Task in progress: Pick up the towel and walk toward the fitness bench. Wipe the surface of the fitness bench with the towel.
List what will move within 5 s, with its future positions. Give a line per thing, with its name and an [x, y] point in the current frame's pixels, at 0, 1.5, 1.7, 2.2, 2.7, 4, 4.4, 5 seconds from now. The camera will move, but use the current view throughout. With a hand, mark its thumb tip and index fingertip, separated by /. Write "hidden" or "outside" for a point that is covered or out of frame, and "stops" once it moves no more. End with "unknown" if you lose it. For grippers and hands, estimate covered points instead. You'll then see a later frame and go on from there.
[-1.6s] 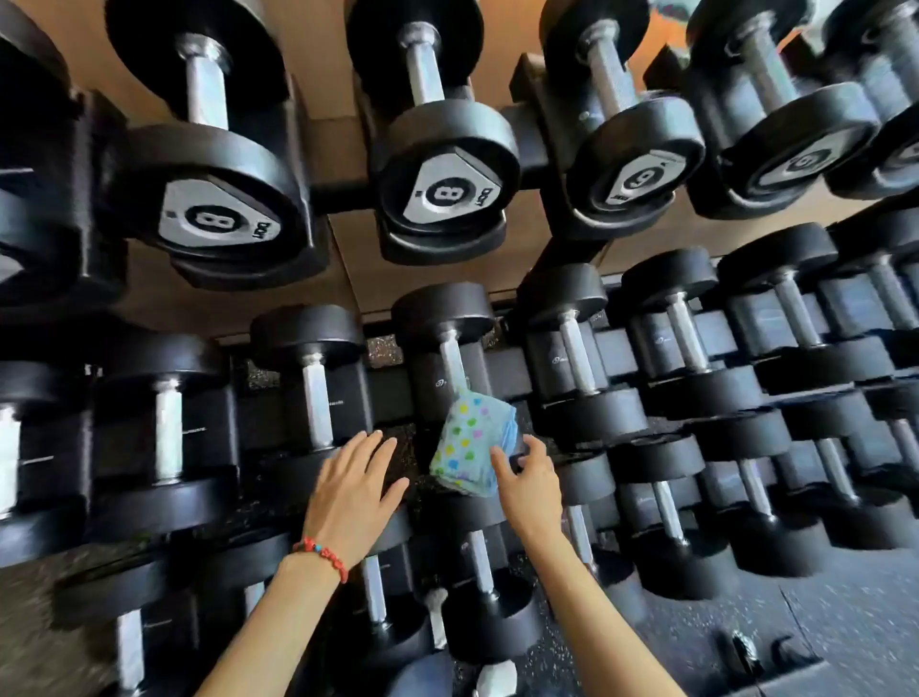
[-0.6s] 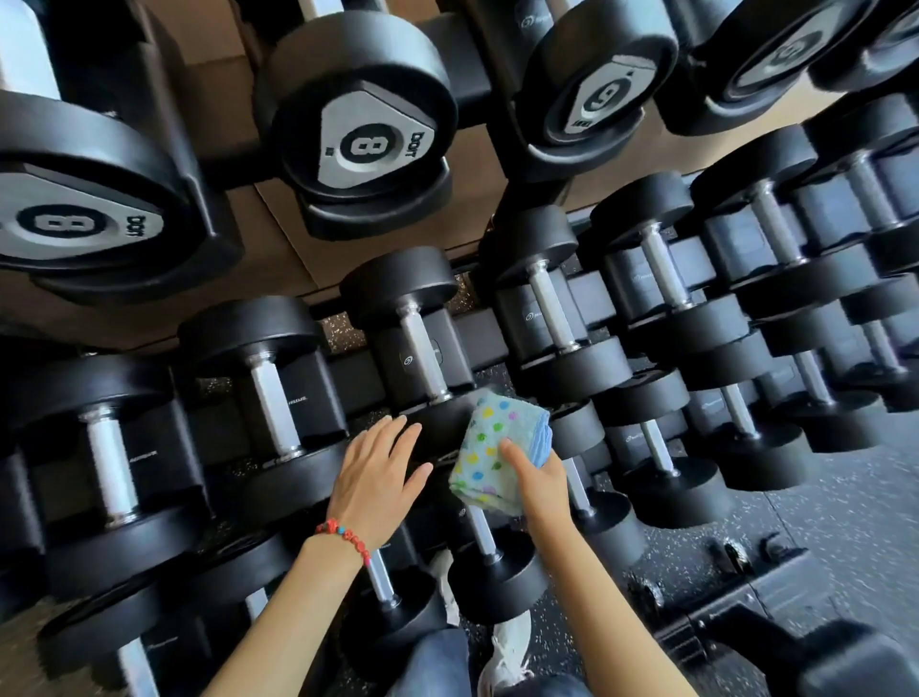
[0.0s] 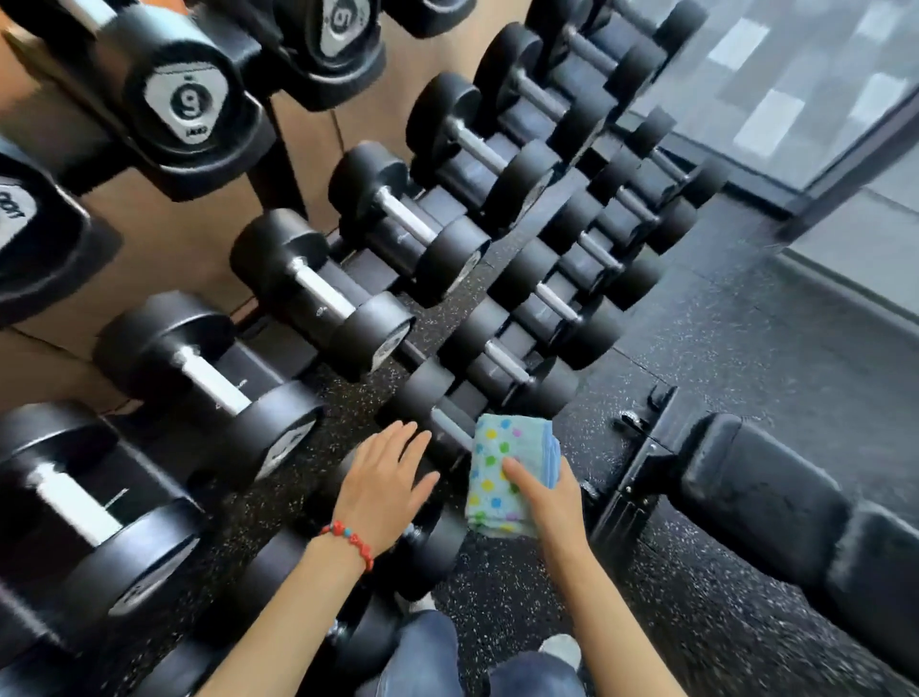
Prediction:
light blue polka-dot towel: [511, 473] [805, 493] [766, 494] [749, 498] [764, 492] [806, 553] [842, 552] [856, 588]
left hand: [432, 452]/[417, 448] [766, 457]/[745, 441] [755, 458]/[729, 446] [721, 468]/[724, 448] [721, 468]/[726, 448] [782, 499]/[789, 478] [802, 514]/[807, 491] [828, 530]/[834, 508]
right hand: [503, 464]/[517, 449] [802, 487]/[833, 479] [765, 490]/[787, 475] [744, 484]/[764, 491] [758, 481]/[781, 493] [806, 536]/[821, 549] [841, 538]/[866, 547] [859, 577]/[880, 587]

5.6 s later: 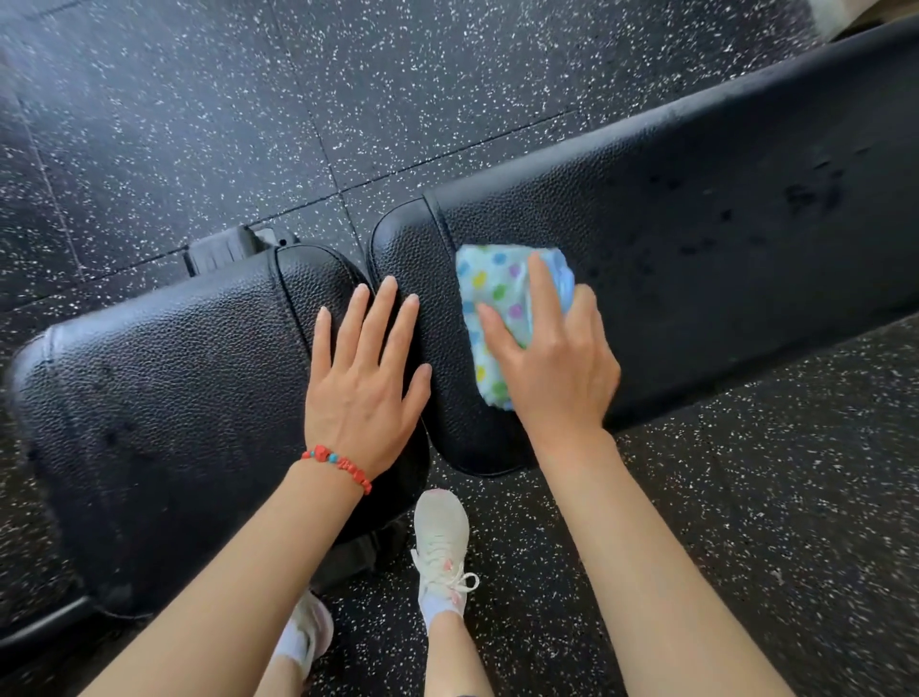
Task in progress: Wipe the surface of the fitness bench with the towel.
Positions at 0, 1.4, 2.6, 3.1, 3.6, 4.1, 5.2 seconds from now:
light blue polka-dot towel: [507, 313] [607, 303] [739, 219] [834, 243] [877, 207] [872, 122] outside
left hand: [420, 356]/[401, 292] [517, 325]/[493, 266] [638, 261]/[612, 202] [673, 224]/[661, 165] [754, 201]/[745, 136] [748, 205]/[734, 147] [858, 180]/[840, 124]
right hand: [488, 301]/[539, 267] [593, 294]/[633, 256] [737, 209]/[769, 175] [835, 222]/[864, 201] [873, 184]/[907, 163] [870, 104]/[897, 81] outside

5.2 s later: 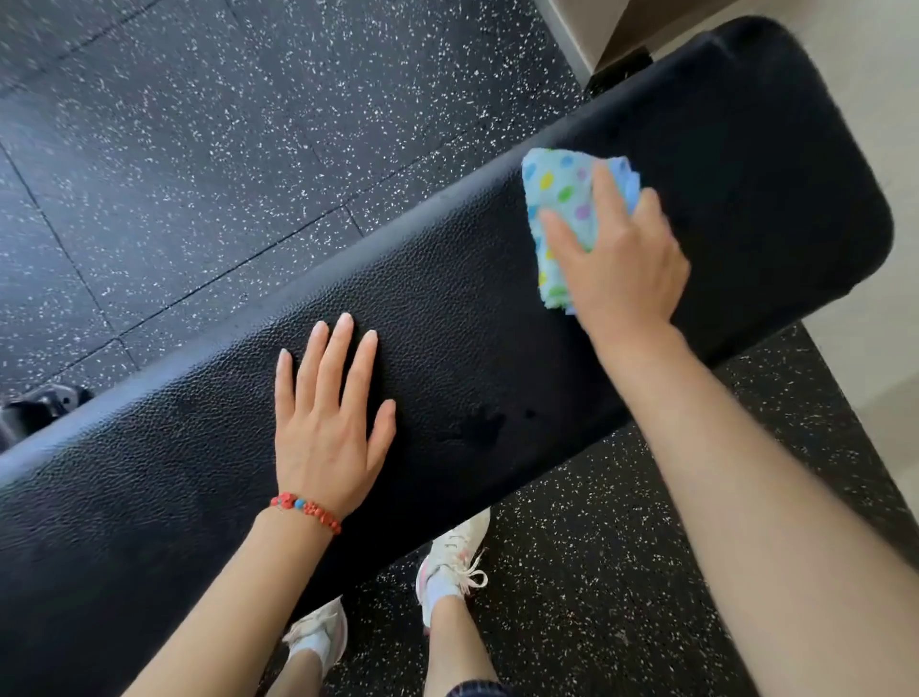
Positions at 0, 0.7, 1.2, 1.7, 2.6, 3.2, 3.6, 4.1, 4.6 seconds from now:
light blue polka-dot towel: [570, 218] [476, 424] [574, 356] [650, 267] [636, 135] [804, 144] [871, 285] outside hidden
left hand: [386, 390]/[365, 331] [441, 332]/[439, 271] [508, 295]/[512, 236] [555, 253]/[559, 195] [582, 233]/[573, 172] [650, 214]/[643, 152] [662, 215]/[639, 162] [877, 393]/[825, 308] unknown
right hand: [554, 210]/[606, 165] [453, 421]/[496, 377] [557, 346]/[602, 314] [634, 256]/[675, 228] [624, 128]/[649, 96] [788, 123]/[838, 114] [879, 259]/[911, 266] outside unknown

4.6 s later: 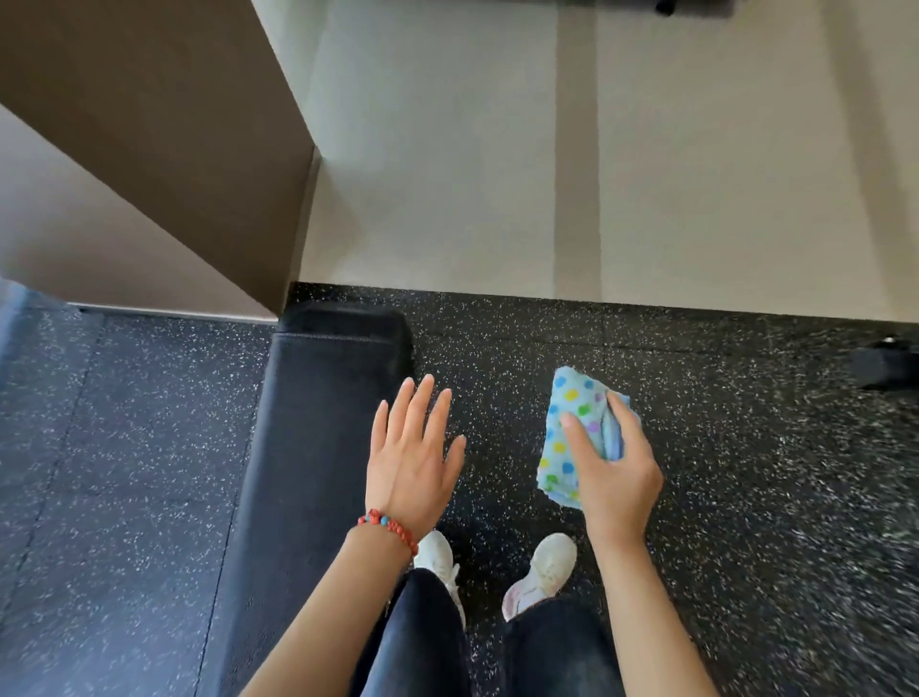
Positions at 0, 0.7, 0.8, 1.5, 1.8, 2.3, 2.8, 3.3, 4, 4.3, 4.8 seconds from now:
light blue polka-dot towel: [579, 433] outside outside outside outside outside outside outside outside outside outside
left hand: [457, 433]/[442, 402] [821, 456]/[765, 415] [862, 452]/[804, 412] outside outside outside outside outside outside outside outside
right hand: [564, 420]/[603, 396] outside outside outside outside outside outside outside outside outside outside

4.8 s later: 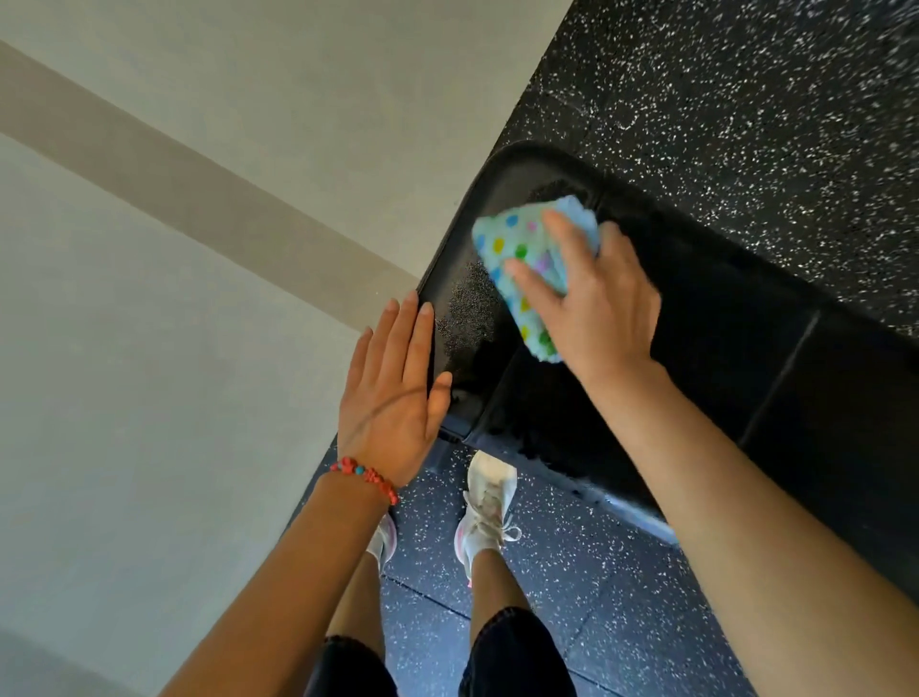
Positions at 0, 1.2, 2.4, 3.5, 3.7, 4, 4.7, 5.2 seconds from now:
light blue polka-dot towel: [531, 267] [753, 370] [708, 481] [886, 509] [828, 453] [857, 363] [883, 442] outside
left hand: [442, 365]/[420, 306] [502, 332]/[501, 271] [608, 416]/[623, 353] [708, 427]/[698, 366] [751, 416]/[745, 356] [743, 419]/[747, 356] [798, 421]/[803, 359] [872, 471]/[883, 408]
right hand: [514, 260]/[549, 228] [742, 347]/[787, 353] [715, 469]/[753, 461] [878, 490]/[907, 492] [843, 436]/[853, 428] [886, 347]/[885, 342] [899, 436]/[908, 421] outside

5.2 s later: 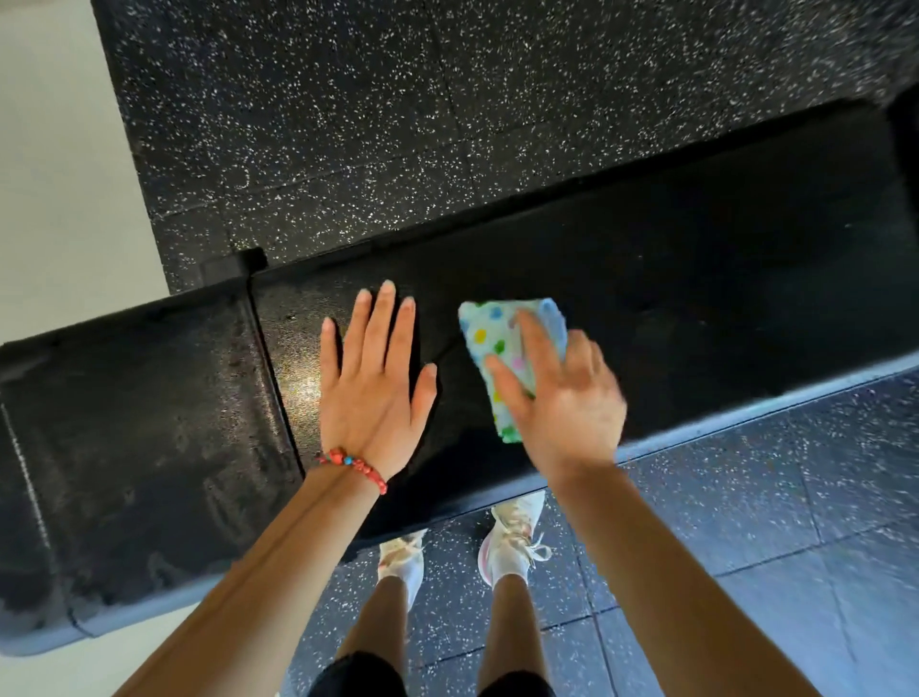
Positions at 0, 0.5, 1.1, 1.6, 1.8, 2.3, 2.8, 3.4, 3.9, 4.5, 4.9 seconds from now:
light blue polka-dot towel: [510, 356] [618, 359] [718, 330] [789, 206] [789, 203] outside [852, 141] outside outside outside outside
left hand: [425, 357]/[398, 300] [476, 352]/[452, 295] [570, 315]/[550, 258] [681, 281]/[661, 224] [689, 281]/[672, 224] [685, 284]/[673, 226] [685, 284]/[671, 225] [798, 233]/[785, 182] outside outside outside
right hand: [500, 345]/[529, 317] [608, 350]/[635, 318] [705, 320]/[731, 297] [787, 186]/[809, 182] [795, 181]/[811, 174] [918, 297]/outside [871, 108]/[893, 109] outside outside outside outside

